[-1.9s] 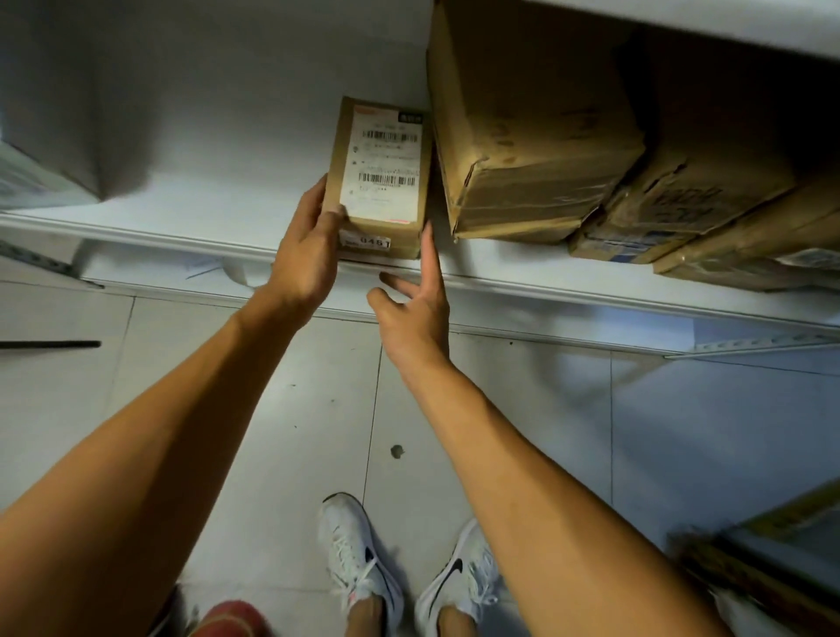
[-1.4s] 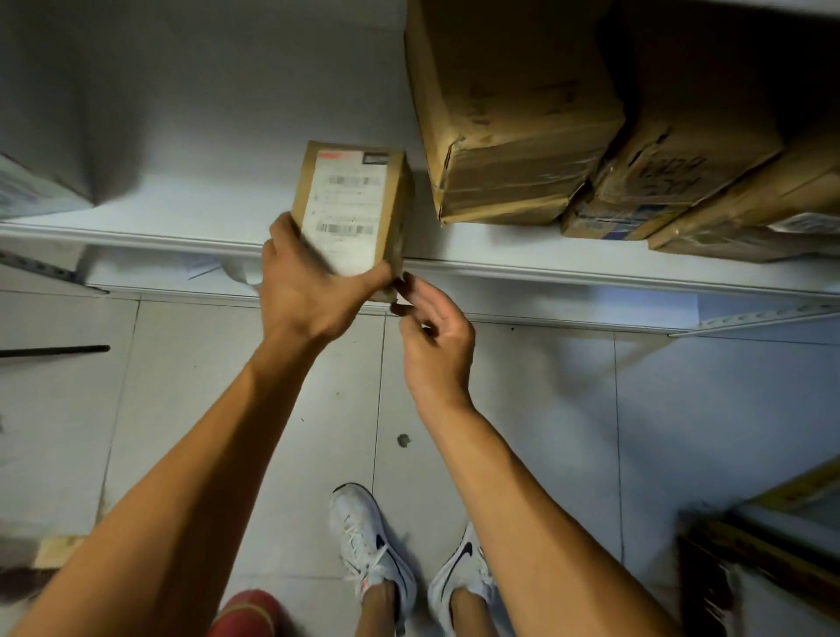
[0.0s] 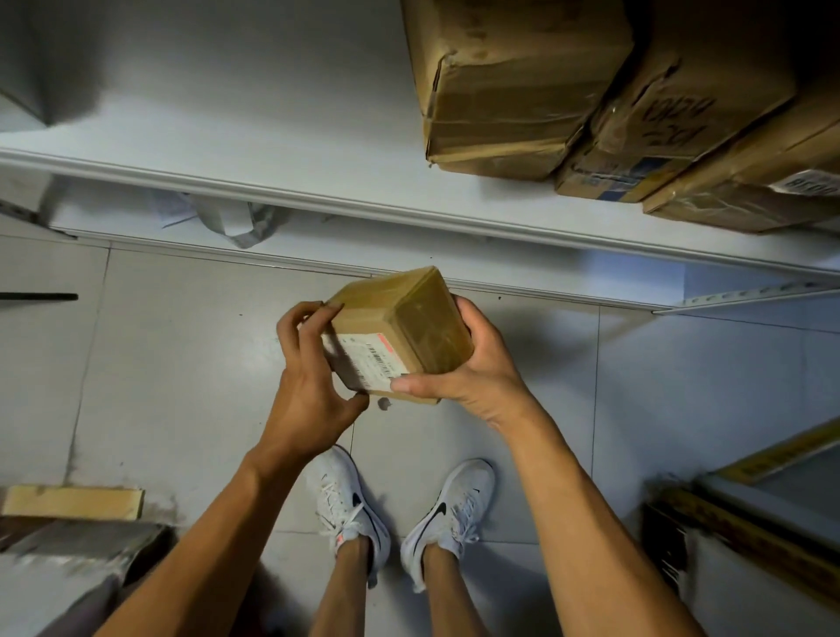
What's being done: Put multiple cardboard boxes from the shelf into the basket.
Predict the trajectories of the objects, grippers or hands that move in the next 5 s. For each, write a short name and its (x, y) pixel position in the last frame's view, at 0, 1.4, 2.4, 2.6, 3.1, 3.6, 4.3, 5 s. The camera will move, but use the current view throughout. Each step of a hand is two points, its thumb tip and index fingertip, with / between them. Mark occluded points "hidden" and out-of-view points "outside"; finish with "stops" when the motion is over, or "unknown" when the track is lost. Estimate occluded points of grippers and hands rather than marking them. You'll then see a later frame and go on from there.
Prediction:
small cardboard box labeled 0461: (398, 335) (201, 53) (214, 87) stops
cardboard box labeled 0233: (514, 55) (514, 55) (409, 210) (418, 300) (419, 379) (414, 422) (428, 423) (458, 422)
left hand: (370, 390)/(333, 305) (166, 80)/(172, 94) (370, 321)/(349, 239) (374, 404)/(349, 298) (357, 401)/(369, 392) (363, 440)/(378, 428) (392, 433)/(384, 429) (418, 413)/(398, 419)
right hand: (399, 388)/(424, 304) (437, 243)/(489, 194) (534, 251)/(491, 248) (441, 337)/(449, 304) (437, 458)/(473, 353) (477, 425)/(456, 387) (468, 398)/(482, 384) (429, 370)/(441, 354)

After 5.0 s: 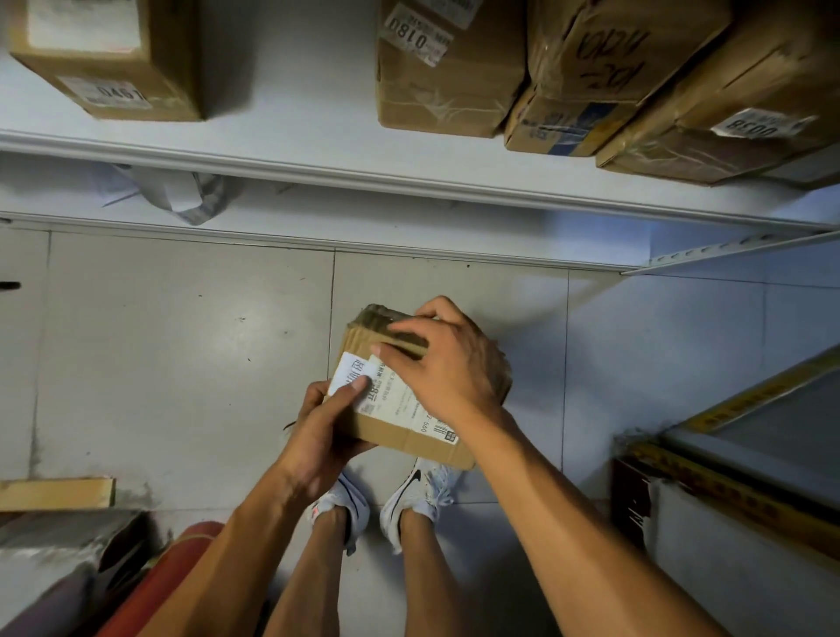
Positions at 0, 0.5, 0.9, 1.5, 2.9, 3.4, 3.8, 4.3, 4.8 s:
cardboard box labeled 0233: (413, 390) (443, 356) (437, 323) (454, 400) outside outside outside outside outside
left hand: (369, 383)/(352, 391) (403, 410)/(406, 378) (426, 412)/(417, 390) (404, 408)/(401, 336) outside outside outside outside outside
right hand: (374, 339)/(390, 322) (443, 306)/(469, 263) (482, 332)/(518, 310) (512, 370)/(524, 346) outside outside outside outside outside

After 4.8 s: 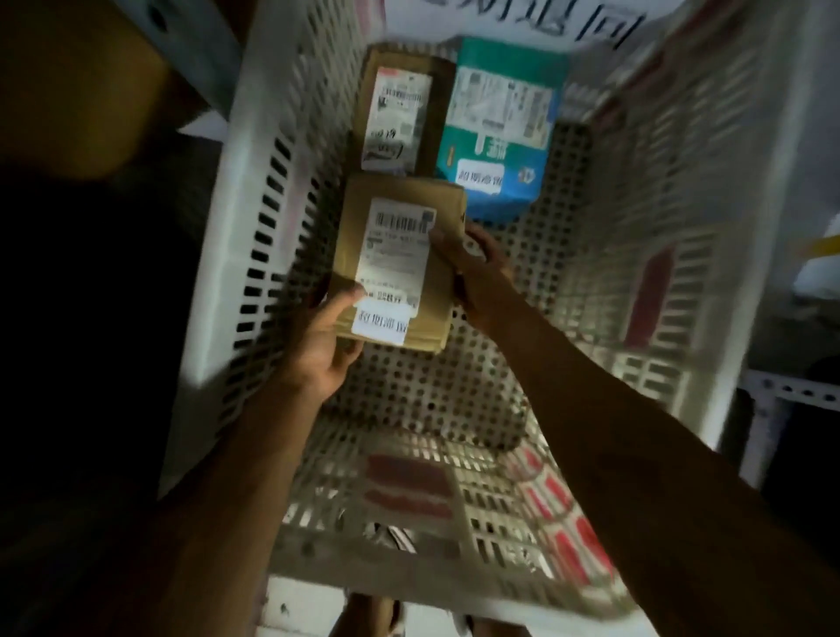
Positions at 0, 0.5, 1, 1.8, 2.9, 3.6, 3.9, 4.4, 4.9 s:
cardboard box labeled 0233: (396, 263) (374, 267) (374, 271) (374, 271) hidden hidden hidden hidden hidden
left hand: (368, 290)/(363, 287) (342, 326)/(353, 316) (391, 461)/(393, 437) outside unknown
right hand: (424, 236)/(446, 228) (407, 259)/(414, 250) (481, 428)/(468, 418) outside unknown

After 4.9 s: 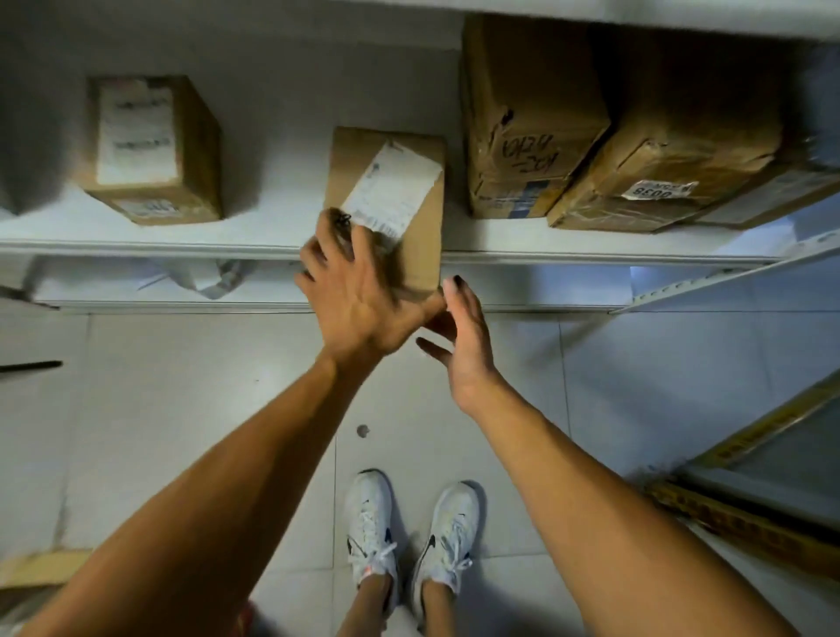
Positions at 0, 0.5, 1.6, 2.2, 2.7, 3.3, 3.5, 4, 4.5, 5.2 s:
cardboard box labeled 0180: (386, 208) (438, 317) (436, 417) (435, 452) (352, 234) (321, 174) (316, 174) stops
left hand: (449, 289)/(369, 241) (383, 347)/(344, 291) (391, 463)/(387, 423) (368, 449)/(391, 438) (304, 236)/(308, 207) (282, 171)/(269, 176) (275, 205)/(240, 201) (278, 247)/(251, 246) (273, 258)/(250, 253) (273, 274)/(291, 276)
right hand: (443, 281)/(434, 283) (477, 341)/(445, 336) (486, 466)/(501, 381) (477, 516)/(484, 420) (409, 224)/(421, 234) (468, 163)/(573, 160) (479, 127)/(635, 143) (491, 142)/(612, 128) (473, 138)/(601, 133) (477, 150)/(576, 158)

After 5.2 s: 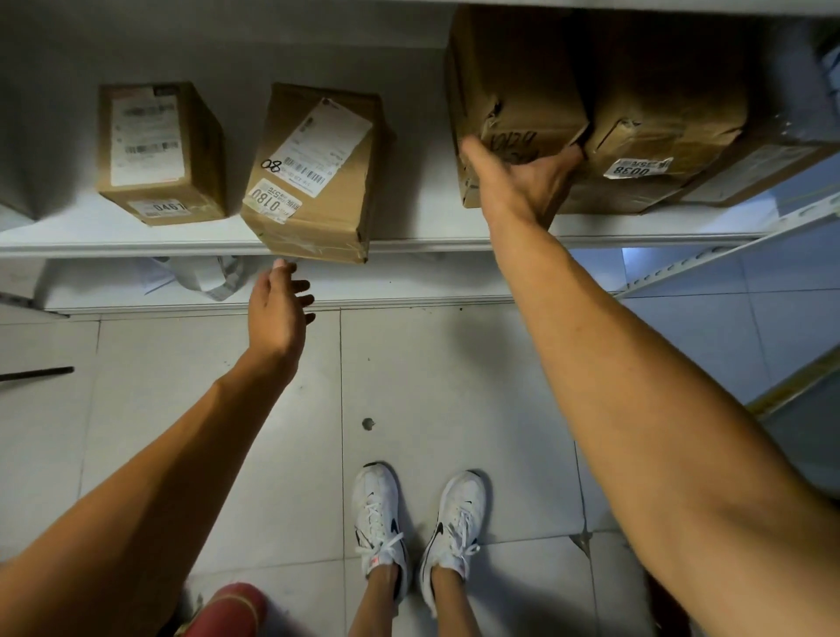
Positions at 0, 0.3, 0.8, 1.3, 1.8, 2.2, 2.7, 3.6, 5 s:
worn cardboard box with handwritten numbers: (517, 89) (492, 206) (487, 347) (482, 364) (555, 401) (647, 507) outside outside outside
left hand: (279, 263)/(295, 266) (404, 268)/(411, 268) (426, 343)/(419, 333) (471, 340)/(449, 308) (541, 422)/(511, 374) (658, 498)/(602, 477) outside/(725, 605) outside outside
right hand: (464, 137)/(559, 142) (512, 255)/(545, 246) (553, 350)/(517, 361) (561, 349)/(492, 388) (641, 408)/(594, 394) (697, 517)/(663, 493) outside outside outside

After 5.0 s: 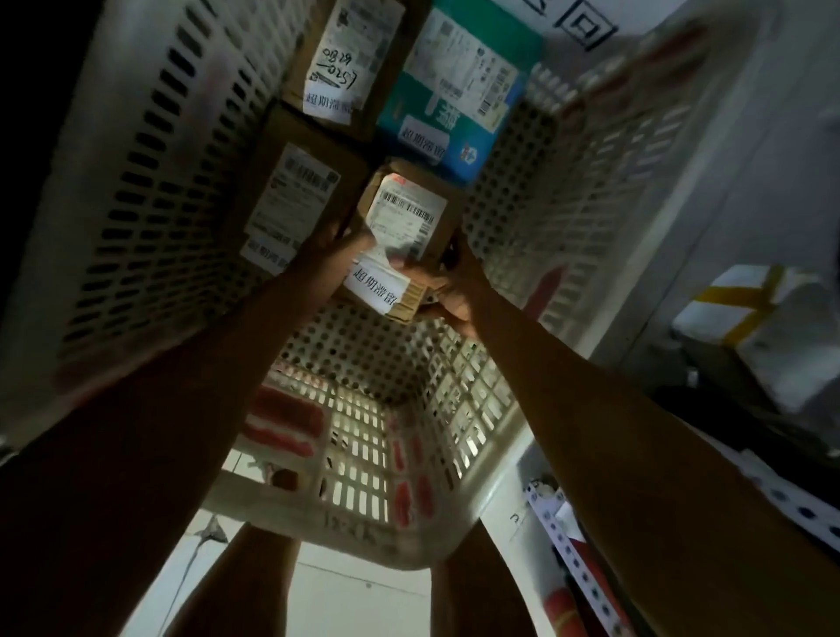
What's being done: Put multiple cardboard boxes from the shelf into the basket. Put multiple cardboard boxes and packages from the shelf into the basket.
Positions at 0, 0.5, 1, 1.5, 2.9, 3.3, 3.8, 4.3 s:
worn cardboard box with handwritten numbers: (400, 240) (476, 231) (494, 225) (509, 219) (527, 152) (527, 152) (527, 152) hidden
left hand: (374, 241)/(381, 224) (444, 253)/(441, 208) (480, 192)/(458, 200) (412, 108)/(388, 113) outside/(160, 594) outside outside outside
right hand: (387, 270)/(426, 220) (437, 267)/(457, 264) unknown

